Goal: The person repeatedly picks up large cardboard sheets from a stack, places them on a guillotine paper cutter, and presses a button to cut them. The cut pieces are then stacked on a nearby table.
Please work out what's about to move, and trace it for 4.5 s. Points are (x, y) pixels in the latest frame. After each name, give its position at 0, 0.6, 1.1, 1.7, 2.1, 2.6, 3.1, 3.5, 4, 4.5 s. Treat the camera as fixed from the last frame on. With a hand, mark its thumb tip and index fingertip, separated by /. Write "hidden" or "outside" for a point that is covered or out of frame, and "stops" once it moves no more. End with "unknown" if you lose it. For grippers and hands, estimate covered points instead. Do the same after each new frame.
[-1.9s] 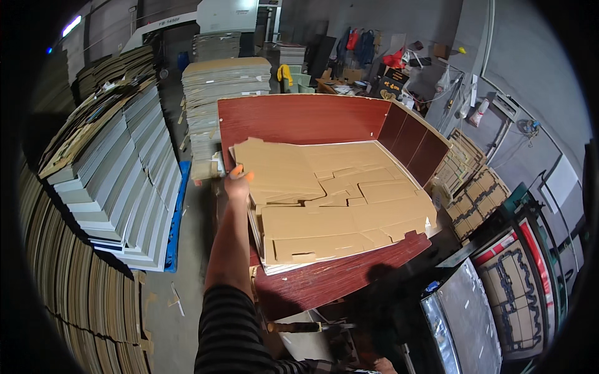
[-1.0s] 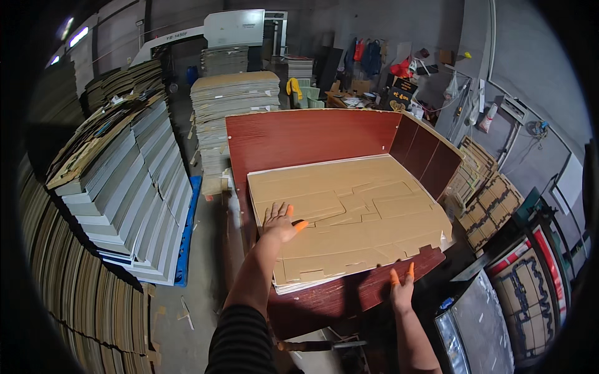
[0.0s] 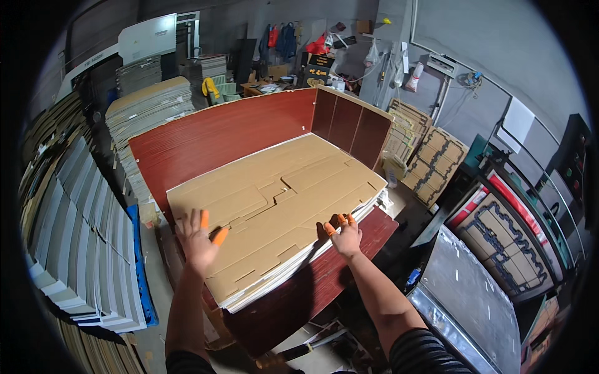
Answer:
left hand: (223, 232)/(201, 212) (228, 244)/(212, 227) (233, 243)/(217, 223) (234, 244)/(219, 223) (228, 241)/(217, 222) (260, 258)/(246, 230) (247, 245)/(234, 217) (252, 253)/(241, 224) (234, 242)/(210, 226) (177, 231)/(160, 239)
right hand: (325, 227)/(342, 215) (339, 215)/(352, 219) (349, 207)/(351, 212) (354, 208)/(356, 210) (352, 204)/(357, 202) (362, 198)/(376, 201) (373, 191)/(382, 196) (374, 185)/(381, 192) (337, 185)/(346, 173) (329, 180)/(337, 161)

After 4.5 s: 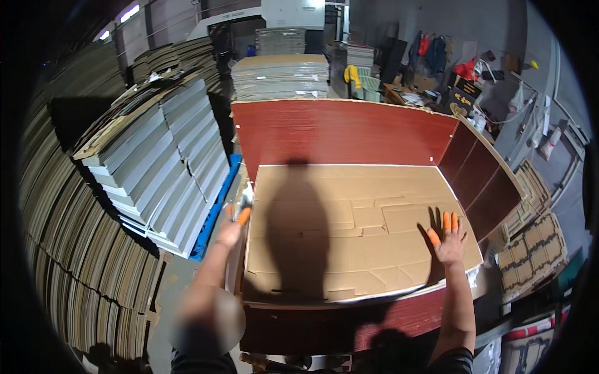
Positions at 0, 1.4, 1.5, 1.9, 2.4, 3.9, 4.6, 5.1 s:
brown cardboard sheet: (360, 224) (373, 213) stops
left hand: (249, 209)/(232, 206) (266, 225)/(264, 222) (252, 227)/(261, 225) (317, 363)/(312, 343) unknown
right hand: (430, 233)/(448, 214) outside outside outside unknown

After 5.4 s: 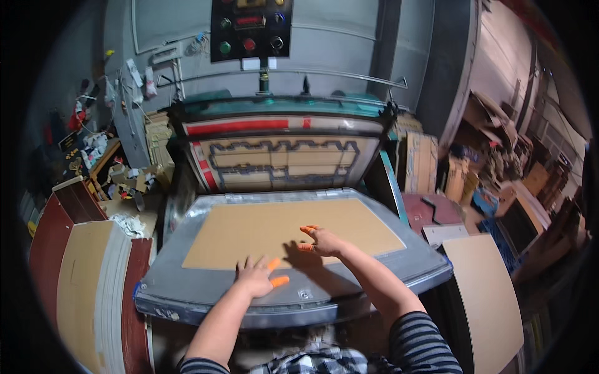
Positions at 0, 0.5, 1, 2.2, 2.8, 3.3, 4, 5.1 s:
brown cardboard sheet: (290, 231) (290, 231) (290, 231) hidden hidden (288, 258) (208, 264) (78, 293)
left hand: (287, 281)/(276, 260) (290, 280)/(277, 262) (295, 273)/(282, 254) (333, 227)/(338, 214) (301, 214)/(289, 184) (274, 306)/(253, 280) (144, 282)/(149, 278) (108, 342)/(99, 329)
right hand: (299, 247)/(303, 227) (284, 70)/(282, 44) (297, 87)/(291, 53) (415, 287)/(418, 276) (432, 291)/(433, 283) (349, 293)/(357, 266) (297, 307)/(273, 288) (172, 354)/(160, 342)

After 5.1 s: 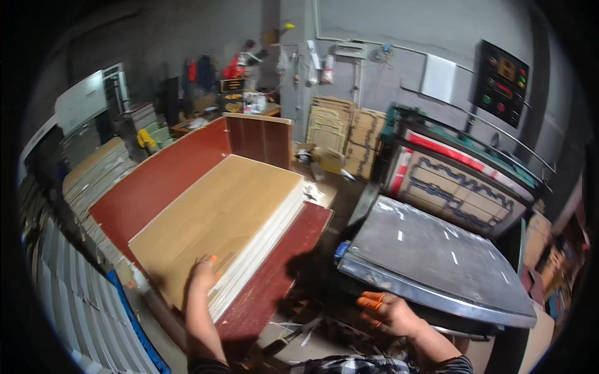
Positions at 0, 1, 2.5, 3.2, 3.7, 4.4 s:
brown cardboard sheet: (537, 341) hidden (464, 251) (465, 249) (467, 242) (467, 242)
left hand: (217, 276)/(215, 260) (457, 255)/(460, 247) (419, 268)/(414, 255) (451, 287)/(446, 270) (450, 289)/(441, 272) (458, 282)/(450, 267)

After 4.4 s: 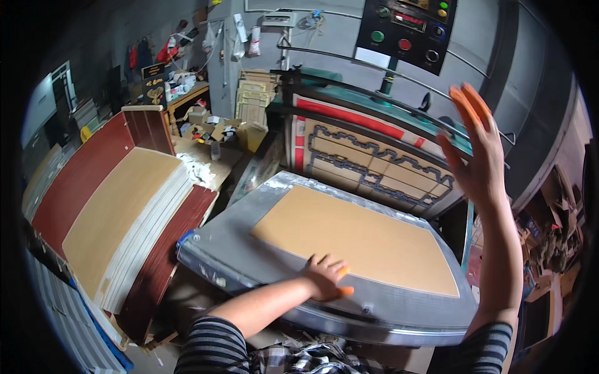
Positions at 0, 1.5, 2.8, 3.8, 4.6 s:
brown cardboard sheet: (360, 238) hidden (283, 278) (95, 216) (117, 215)
left hand: (352, 287)/(346, 265) (408, 176)/(403, 155) (222, 268)/(225, 261) (104, 268)/(102, 263) (105, 268)/(97, 268)
right hand: (448, 131)/(458, 93) (452, 338)/(463, 329) (372, 326)/(366, 307) (165, 299)/(154, 287) (417, 354)/(418, 347)

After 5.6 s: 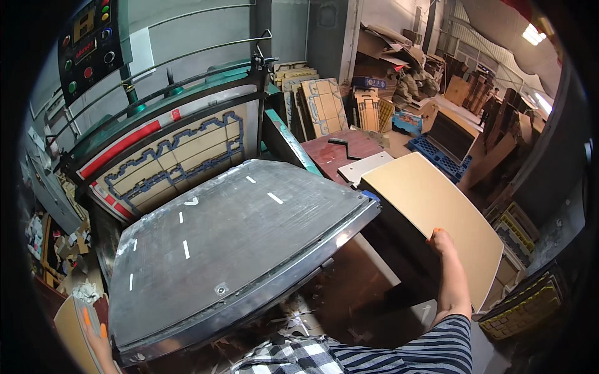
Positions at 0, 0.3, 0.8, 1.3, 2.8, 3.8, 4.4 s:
brown cardboard sheet: (438, 210) (447, 173) (229, 240) (164, 257) (171, 236) (171, 236) hidden
left hand: (99, 329)/(84, 309) (99, 283)/(84, 261) (164, 296)/(145, 262) (177, 305)/(162, 286) (191, 290)/(177, 272) (197, 285)/(182, 269) (152, 199)/(144, 188)
right hand: (432, 236)/(436, 235) (465, 179)/(465, 174) (254, 253)/(241, 238) (255, 245)/(258, 234) (175, 183)/(170, 153) (131, 60)/(128, 37) (314, 177)/(305, 144)

